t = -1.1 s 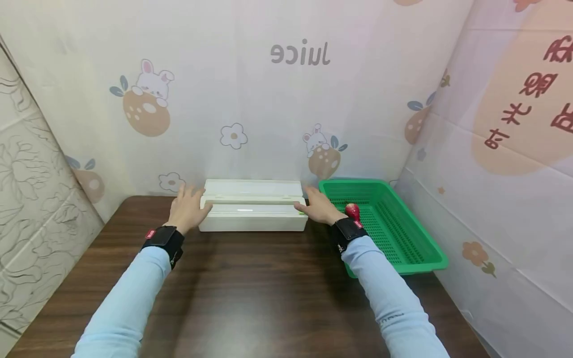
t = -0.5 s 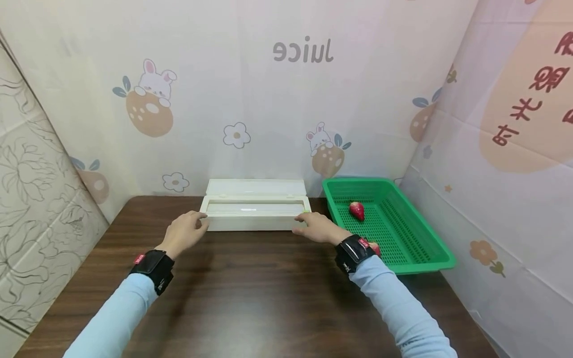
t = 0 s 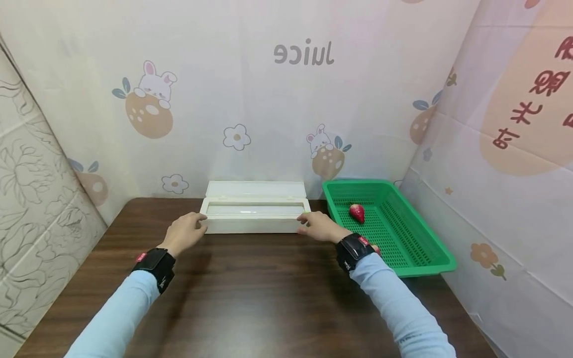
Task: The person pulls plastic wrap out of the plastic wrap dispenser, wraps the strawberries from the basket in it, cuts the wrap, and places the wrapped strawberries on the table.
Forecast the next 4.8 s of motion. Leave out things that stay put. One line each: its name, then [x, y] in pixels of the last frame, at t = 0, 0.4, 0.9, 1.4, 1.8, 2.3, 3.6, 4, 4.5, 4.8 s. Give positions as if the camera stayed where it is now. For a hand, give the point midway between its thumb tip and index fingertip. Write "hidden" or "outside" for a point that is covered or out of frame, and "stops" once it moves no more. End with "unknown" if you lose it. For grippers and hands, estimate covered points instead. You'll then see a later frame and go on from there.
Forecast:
left hand: [212, 223] [212, 215] [221, 214] [221, 216] [221, 215] stops
right hand: [306, 226] [307, 214] [307, 212] [307, 216] [307, 215] [307, 214] [303, 213] stops

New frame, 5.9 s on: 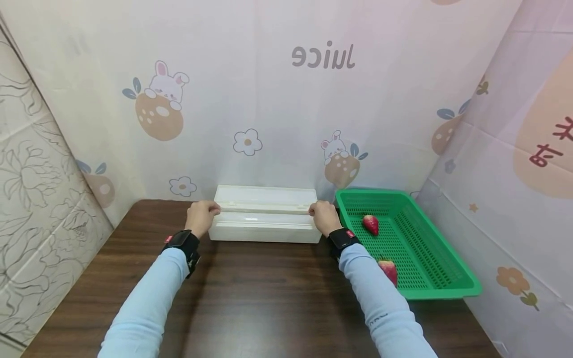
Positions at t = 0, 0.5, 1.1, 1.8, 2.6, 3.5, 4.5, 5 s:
clear plastic wrap sheet: [265, 216] [266, 214] [265, 210] [266, 207] [266, 202] [266, 199] stops
left hand: [226, 211] [225, 207] [225, 202] [223, 194] [223, 186] [221, 178] [220, 172] [217, 172]
right hand: [320, 212] [321, 208] [324, 203] [325, 196] [328, 189] [331, 184] [334, 177] [335, 177]

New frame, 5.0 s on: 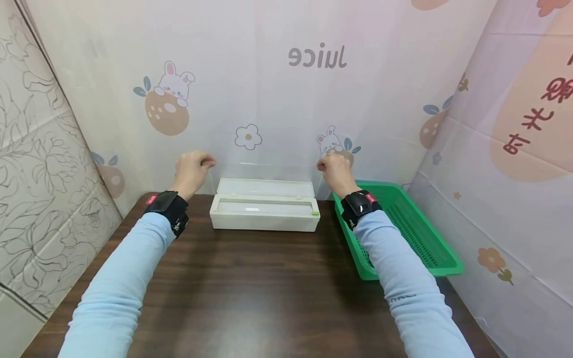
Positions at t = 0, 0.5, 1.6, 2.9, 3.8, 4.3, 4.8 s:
clear plastic wrap sheet: [265, 183] [265, 190] [263, 230] [262, 249] stops
left hand: [221, 161] [216, 174] [208, 245] [216, 285] stops
right hand: [329, 166] [330, 178] [329, 244] [322, 282] [319, 289] stops

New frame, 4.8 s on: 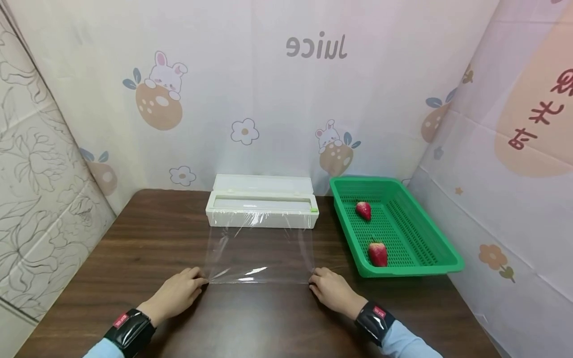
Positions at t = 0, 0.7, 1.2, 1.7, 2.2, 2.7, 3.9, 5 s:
large red strawberry: [378, 255] [378, 255] [378, 255] [378, 255] [378, 255] [378, 254] [373, 228] [282, 266]
left hand: [212, 287] [211, 288] [225, 269] [249, 249] [255, 251] [253, 253] [252, 259] [286, 267]
right hand: [319, 288] [319, 289] [312, 271] [346, 216] [392, 249] [385, 256] [380, 232] [288, 270]

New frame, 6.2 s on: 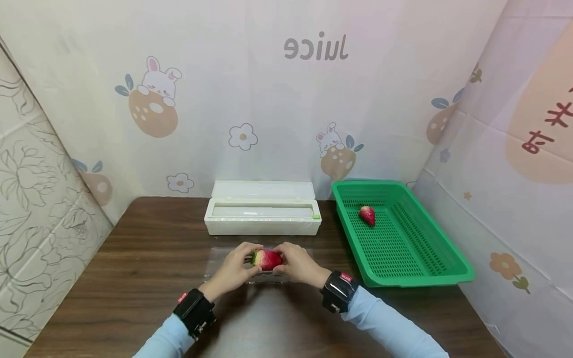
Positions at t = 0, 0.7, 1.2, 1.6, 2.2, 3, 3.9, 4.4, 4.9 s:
right hand: [281, 264] [279, 260] [276, 262] [278, 262] [281, 284] [282, 276] [280, 262] stops

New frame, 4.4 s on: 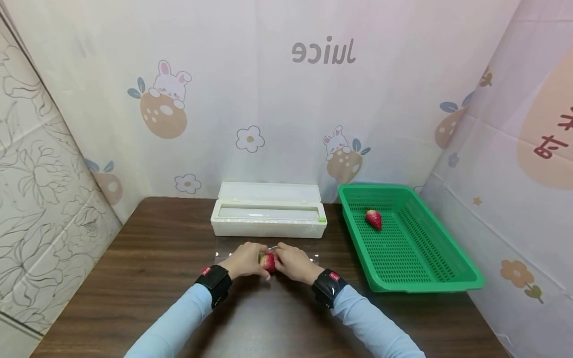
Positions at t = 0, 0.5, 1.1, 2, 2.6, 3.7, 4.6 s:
large red strawberry: [268, 262] [270, 261] [268, 259] [267, 257] [267, 256] [269, 249] [269, 246]
left hand: [279, 267] [279, 263] [277, 260] [276, 260] [264, 254] [274, 252] [274, 249]
right hand: [284, 264] [283, 260] [282, 273] [279, 266] [276, 260] [276, 248] [277, 242]

